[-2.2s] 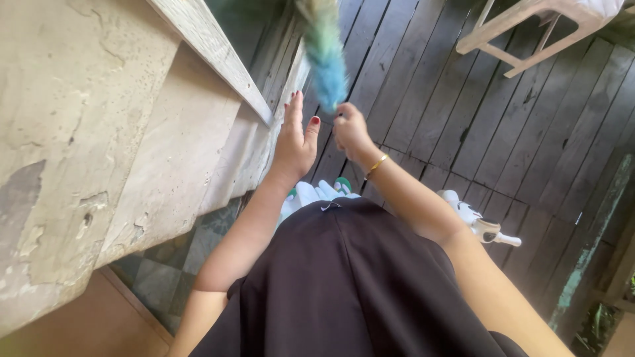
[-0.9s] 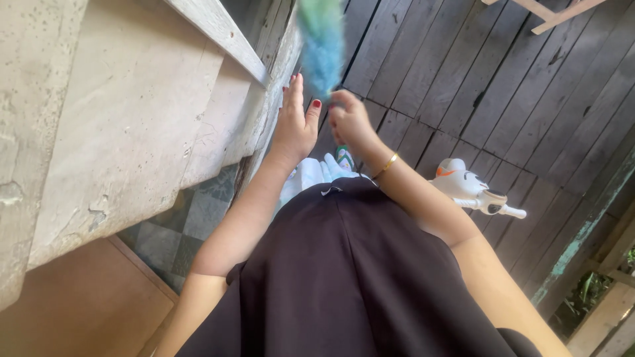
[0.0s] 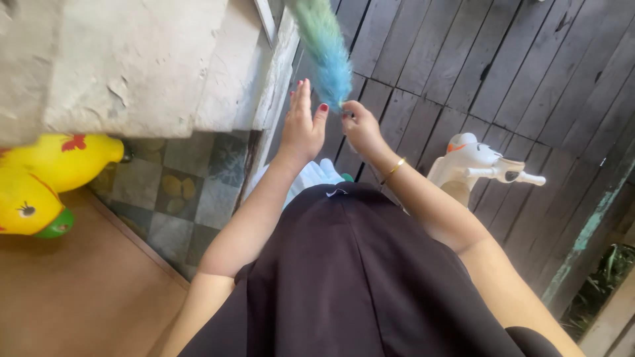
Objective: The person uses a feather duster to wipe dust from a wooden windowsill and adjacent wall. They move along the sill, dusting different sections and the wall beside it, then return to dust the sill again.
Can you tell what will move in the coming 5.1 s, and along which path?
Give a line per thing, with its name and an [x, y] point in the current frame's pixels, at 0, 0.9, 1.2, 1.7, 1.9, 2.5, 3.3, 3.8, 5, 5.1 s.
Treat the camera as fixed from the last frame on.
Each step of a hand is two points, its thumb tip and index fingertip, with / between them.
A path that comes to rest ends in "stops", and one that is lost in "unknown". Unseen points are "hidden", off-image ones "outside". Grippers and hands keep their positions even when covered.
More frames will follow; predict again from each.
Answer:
blue-green feather duster: [324, 48] [346, 94] [338, 124] [306, 206] [282, 250] [157, 316] outside outside hidden hidden
left hand: [325, 107]/[307, 81] [354, 146]/[334, 121] [349, 182]/[328, 155] [315, 266]/[295, 239] [282, 308]/[262, 284] [181, 356]/[153, 338] outside outside unknown
right hand: [346, 117]/[341, 107] [367, 161]/[359, 150] [366, 189]/[359, 183] [338, 265]/[331, 260] [316, 302]/[311, 299] [214, 345]/[207, 346] outside outside unknown

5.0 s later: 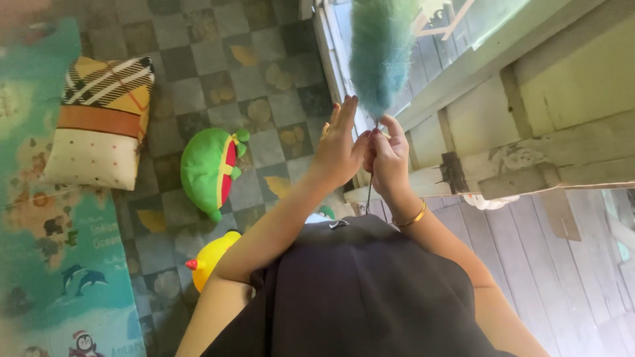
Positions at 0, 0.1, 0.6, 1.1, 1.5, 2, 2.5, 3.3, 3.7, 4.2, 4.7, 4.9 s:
blue-green feather duster: [380, 50] [387, 51] [389, 8] outside outside outside outside outside outside outside outside outside
left hand: [367, 135]/[356, 100] [372, 132]/[362, 97] [372, 98]/[369, 60] [329, 55]/[338, 22] [335, 47]/[344, 14] [339, 61]/[346, 29] [344, 59]/[352, 28] [313, 14]/outside outside outside outside outside
right hand: [378, 132]/[377, 119] [383, 126]/[384, 113] [389, 92]/[386, 79] [362, 64]/[361, 53] [356, 50]/[355, 38] [358, 56]/[358, 44] [358, 56]/[357, 43] [348, 23]/[351, 11] [326, 13]/[329, 2] [323, 8]/outside outside [332, 9]/outside

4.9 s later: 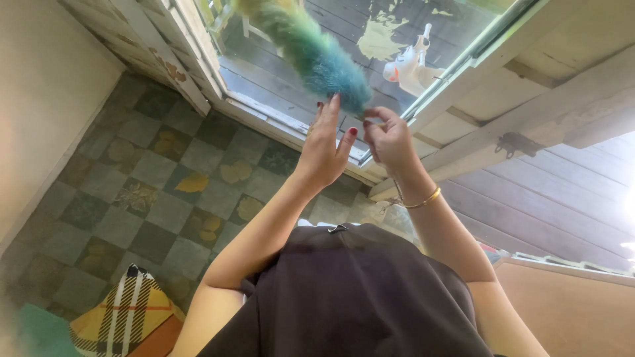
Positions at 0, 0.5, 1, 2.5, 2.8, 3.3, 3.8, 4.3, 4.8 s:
blue-green feather duster: [319, 61] [327, 48] [366, 28] outside outside [272, 0] outside outside [281, 1]
left hand: [354, 129]/[338, 96] [362, 126]/[344, 93] [376, 127]/[353, 98] [317, 54]/[293, 24] [319, 54]/[294, 24] [321, 60]/[296, 32] [321, 57]/[297, 29] [318, 63]/[295, 38] [316, 65]/[294, 39]
right hand: [367, 124]/[361, 116] [375, 123]/[368, 119] [404, 100]/[394, 94] [346, 44]/[338, 33] outside [348, 53]/[338, 44] [362, 14]/[353, 1] [355, 23]/[346, 7] [356, 59]/[345, 44]

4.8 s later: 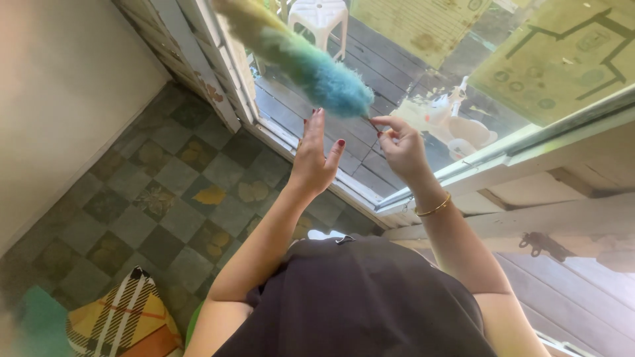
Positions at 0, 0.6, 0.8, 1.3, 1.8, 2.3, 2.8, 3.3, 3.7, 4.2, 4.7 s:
blue-green feather duster: [317, 74] [381, 57] [357, 83] [417, 77] [458, 104] [401, 140] [429, 153] [467, 174] [389, 179] [408, 168] [389, 135]
left hand: [341, 142]/[324, 113] [371, 153]/[356, 120] [382, 160]/[366, 124] [401, 175]/[387, 138] [410, 192]/[394, 155] [418, 212]/[403, 174] [430, 234]/[408, 197] [426, 242]/[403, 207] [408, 245]/[384, 214] [388, 234]/[363, 204] [367, 197]/[343, 168]
right hand: [383, 137]/[374, 121] [431, 135]/[426, 118] [418, 153]/[413, 139] [458, 157]/[458, 142] [500, 174]/[501, 157] [460, 201]/[452, 189] [471, 216]/[465, 203] [494, 215]/[487, 203] [436, 227]/[426, 219] [429, 207]/[423, 195] [406, 164]/[401, 152]

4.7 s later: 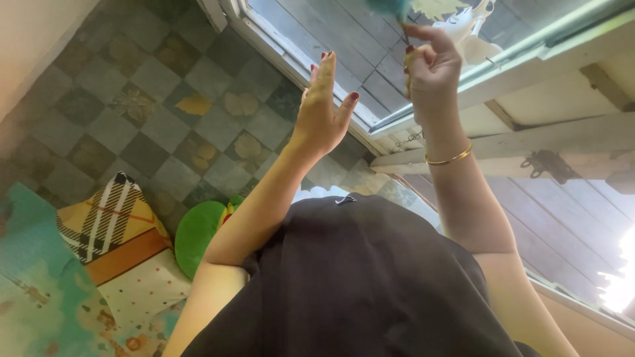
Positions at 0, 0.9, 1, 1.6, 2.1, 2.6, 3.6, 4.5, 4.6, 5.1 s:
blue-green feather duster: [392, 6] outside outside outside [528, 30] [561, 19] [568, 34] [552, 148] [501, 131] [507, 159]
left hand: [354, 94]/[330, 56] [327, 74]/[305, 35] [325, 73]/[303, 36] [349, 73]/[334, 31] [388, 85]/[385, 36] [399, 103]/[402, 51] [415, 133]/[424, 81] [450, 219]/[446, 175] stops
right hand: [407, 51]/[403, 32] [374, 30]/[366, 14] [364, 45]/[356, 32] [423, 45]/[423, 31] [507, 86]/[522, 68] [504, 91]/[511, 72] [492, 128]/[512, 106] [520, 206]/[539, 193] [490, 208]/[502, 194] [500, 215]/[511, 199]

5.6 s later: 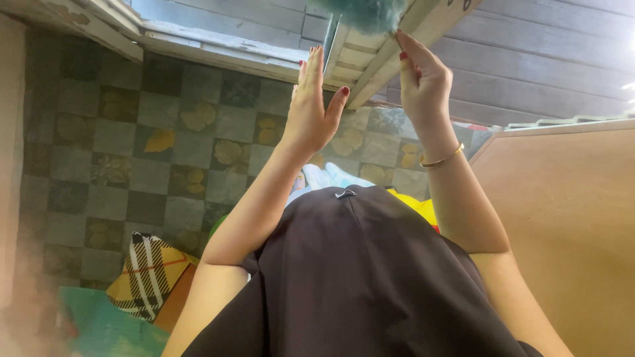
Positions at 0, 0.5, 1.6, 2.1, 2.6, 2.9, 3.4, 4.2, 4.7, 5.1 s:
blue-green feather duster: [365, 12] [306, 13] outside outside outside outside outside outside outside outside
left hand: [345, 88]/[318, 50] [317, 77]/[291, 43] [224, 41]/[192, 9] [178, 14]/outside [177, 12]/outside [179, 13]/outside [184, 16]/outside [190, 1]/outside unknown
right hand: [405, 55]/[400, 35] [374, 62]/[364, 46] [271, 20]/[257, 6] outside outside outside outside outside outside outside

